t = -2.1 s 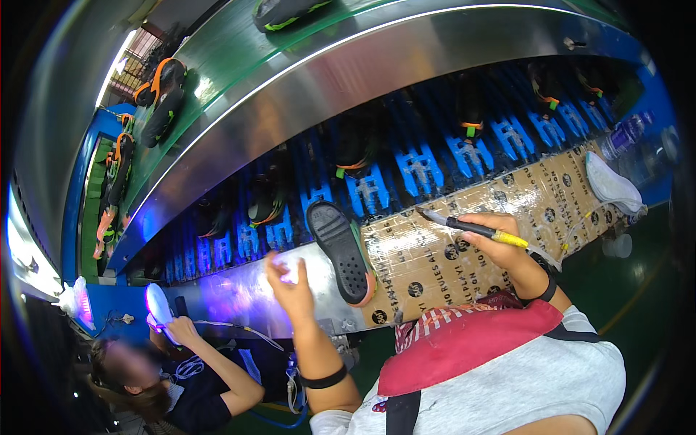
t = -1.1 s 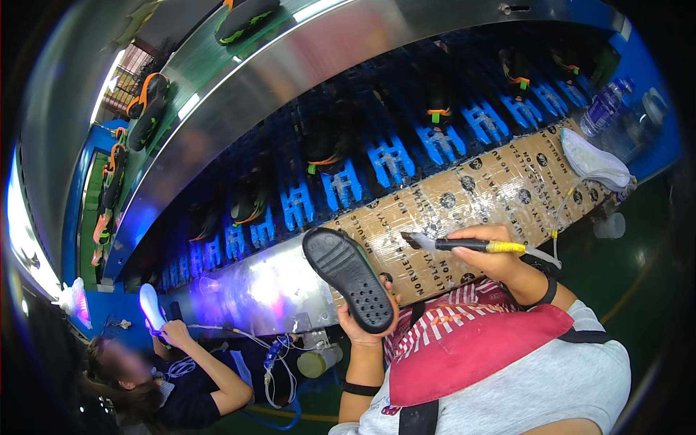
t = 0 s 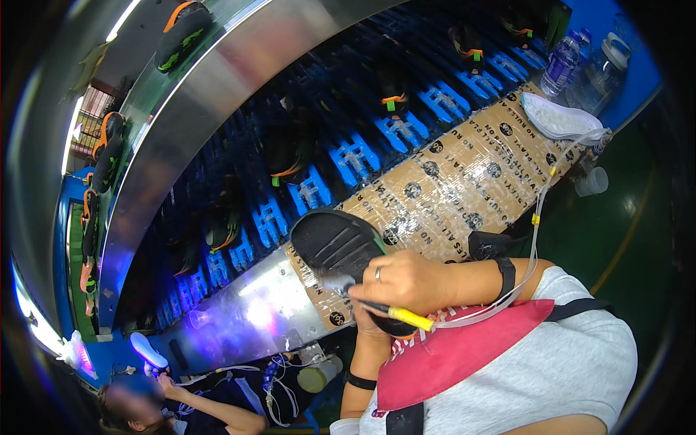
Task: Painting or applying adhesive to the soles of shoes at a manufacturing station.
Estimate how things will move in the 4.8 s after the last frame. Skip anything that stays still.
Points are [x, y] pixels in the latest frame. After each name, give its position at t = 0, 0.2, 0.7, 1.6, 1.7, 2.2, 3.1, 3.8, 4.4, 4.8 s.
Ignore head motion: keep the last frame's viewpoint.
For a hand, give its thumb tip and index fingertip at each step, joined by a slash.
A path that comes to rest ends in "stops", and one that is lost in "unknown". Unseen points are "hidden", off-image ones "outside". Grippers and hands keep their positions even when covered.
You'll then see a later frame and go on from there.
glue brush with black and yellow handle: [378, 306] [389, 290] [399, 307] [406, 308] [409, 323] [407, 301] [420, 320] [420, 317] [414, 318] [417, 300]
black shoe sole with orange and green trim: [351, 266] [346, 267] [337, 253] [338, 260] [334, 265] [315, 273] [316, 271] [383, 257] [392, 263] [341, 243]
left hand: [346, 291]/[376, 265] [336, 286]/[368, 263] [335, 287]/[364, 253] [338, 293]/[364, 259] [334, 296]/[361, 259] [318, 295]/[332, 258] [314, 303]/[329, 255] [352, 277]/[367, 265] [364, 270]/[377, 264] [329, 262]/[348, 254]
right hand: [374, 303]/[358, 292] [378, 300]/[368, 287] [388, 306]/[379, 295] [393, 310]/[384, 300] [396, 326]/[386, 320] [398, 313]/[384, 299] [418, 324]/[396, 328] [418, 318]/[398, 320] [409, 320]/[394, 319] [414, 312]/[400, 307]

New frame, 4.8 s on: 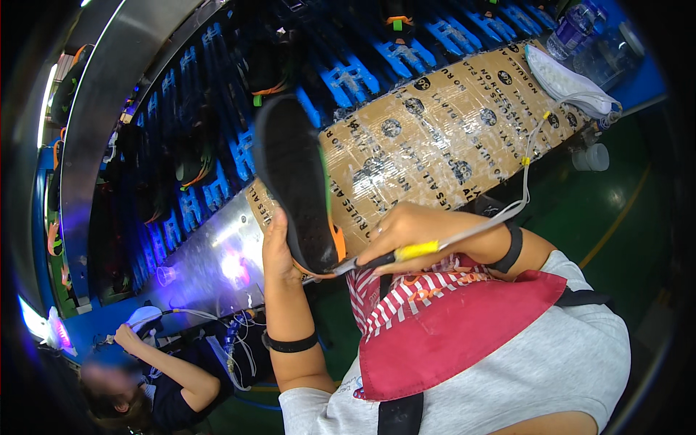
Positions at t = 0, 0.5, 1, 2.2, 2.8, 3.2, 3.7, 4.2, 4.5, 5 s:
glue brush with black and yellow handle: [386, 258] [398, 200] [371, 207] [340, 210] [341, 265] [354, 256] [355, 291] [366, 295] [371, 303] [380, 300]
black shoe sole with orange and green trim: [299, 185] [282, 238] [319, 227] hidden hidden hidden [263, 220] [243, 232] [243, 226] [313, 213]
left hand: [287, 208]/[311, 199] [249, 271]/[272, 229] [288, 260]/[316, 212] unknown
right hand: [382, 273]/[366, 266] [389, 221]/[375, 199] [349, 224]/[336, 205] [326, 216]/[322, 194] [329, 283]/[315, 265] [337, 269]/[324, 250] [344, 301]/[326, 289] [356, 312]/[333, 299] [368, 325]/[342, 321] [379, 296]/[355, 297]

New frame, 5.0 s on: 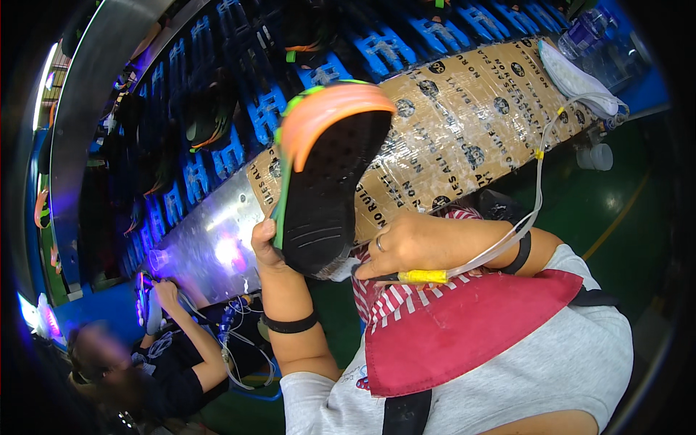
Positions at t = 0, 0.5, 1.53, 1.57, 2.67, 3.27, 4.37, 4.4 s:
glue brush with black and yellow handle: [389, 276] [394, 276] [385, 263] [386, 263] [399, 215] [408, 168] [347, 139] [342, 132]
black shoe sole with orange and green trim: [324, 183] [357, 204] [332, 227] [333, 228] [310, 208] [252, 214] [69, 319] [64, 315]
left hand: [259, 222]/[307, 173] [312, 200]/[342, 189] [295, 211]/[312, 209] [295, 211]/[312, 209] [262, 232]/[300, 204] [256, 265]/[218, 254] [102, 384]/[97, 369] [95, 379]/[91, 365]
right hand: [389, 272]/[363, 272] [397, 275]/[370, 276] [391, 265]/[364, 265] [391, 263]/[364, 264] [384, 232]/[369, 213] [399, 182]/[391, 163] [338, 152]/[328, 136] [335, 149]/[325, 133]

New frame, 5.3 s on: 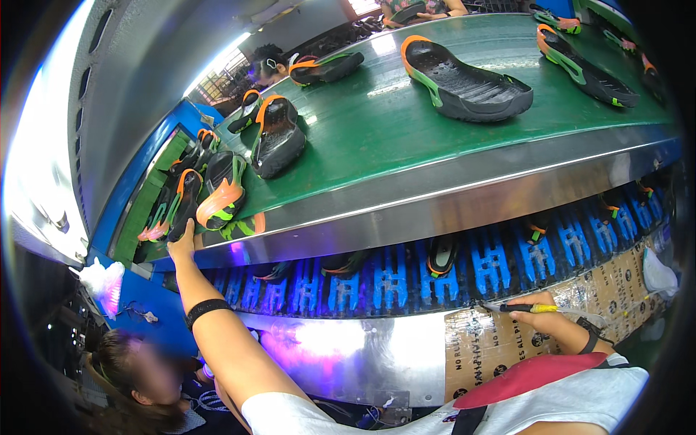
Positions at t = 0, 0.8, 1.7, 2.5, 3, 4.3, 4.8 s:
glue brush with black and yellow handle: [517, 308] [542, 325] [582, 340] [572, 354] [572, 376] [535, 404] [536, 410]
black shoe sole with orange and green trim: [185, 204] [187, 190] stops
black shoe sole with orange and green trim: [223, 190] [197, 211] [467, 345] [478, 374] [502, 376] [508, 364] [494, 356]
left hand: [191, 221]/[173, 237] [186, 224]/[187, 217] [450, 374]/[451, 375] [457, 392]/[479, 370] [479, 386]/[512, 374] [491, 388]/[508, 368] [478, 384]/[501, 364]
right hand: [513, 316]/[511, 305] [538, 335]/[534, 321] [576, 347]/[574, 334] [567, 359]/[564, 350] [562, 385]/[561, 373] [529, 402]/[534, 391] [525, 415]/[528, 406]

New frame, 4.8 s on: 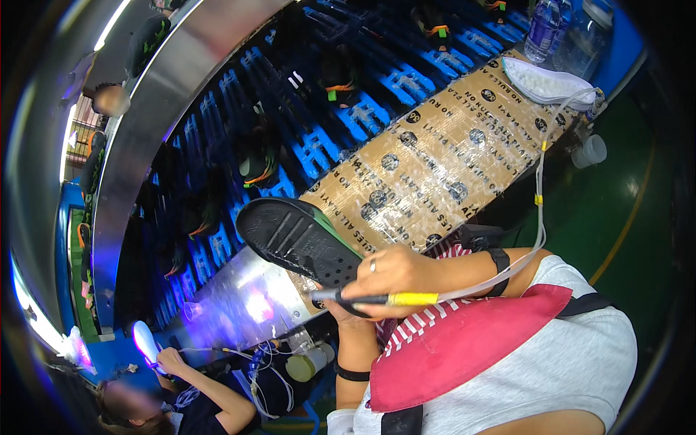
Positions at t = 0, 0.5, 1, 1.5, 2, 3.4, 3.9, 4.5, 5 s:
glue brush with black and yellow handle: [375, 299] [374, 302] [387, 306] [390, 311] [388, 308] [399, 302] [401, 250] [383, 250] [345, 241]
black shoe sole with orange and green trim: [307, 248] [284, 256] [270, 256] [349, 236] [295, 235] [363, 249] [293, 253] [333, 248] hidden
left hand: [315, 282]/[342, 252] [287, 285]/[305, 243] [272, 292]/[296, 251] [314, 270]/[329, 245] [289, 274]/[313, 242] [333, 253]/[348, 243] [256, 292]/[275, 255] [316, 282]/[333, 250] unknown
right hand: [363, 309]/[353, 296] [367, 316]/[349, 305] [380, 324]/[361, 318] [385, 314]/[369, 309] [383, 326]/[363, 317] [400, 304]/[381, 308] [393, 267]/[379, 251] [367, 264]/[357, 248] [339, 238]/[337, 222]

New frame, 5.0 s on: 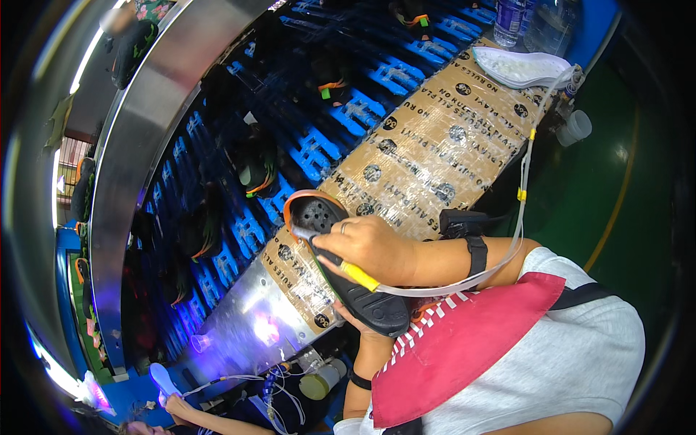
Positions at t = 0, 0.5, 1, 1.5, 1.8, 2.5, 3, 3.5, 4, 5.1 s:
glue brush with black and yellow handle: [335, 261] [341, 269] [348, 303] [357, 297] [363, 317] [374, 324] [377, 323] [391, 329] [392, 323] [397, 317]
black shoe sole with orange and green trim: hidden hidden hidden hidden hidden [268, 278] [257, 275] [285, 259] [347, 259] [346, 274]
right hand: [329, 259]/[324, 243] [333, 272]/[328, 255] [345, 308]/[330, 292] [344, 301]/[337, 288] [358, 331]/[344, 321] [371, 345]/[353, 336] [372, 331]/[352, 326] [391, 338]/[371, 339] [393, 321]/[368, 324] [394, 314]/[377, 315]

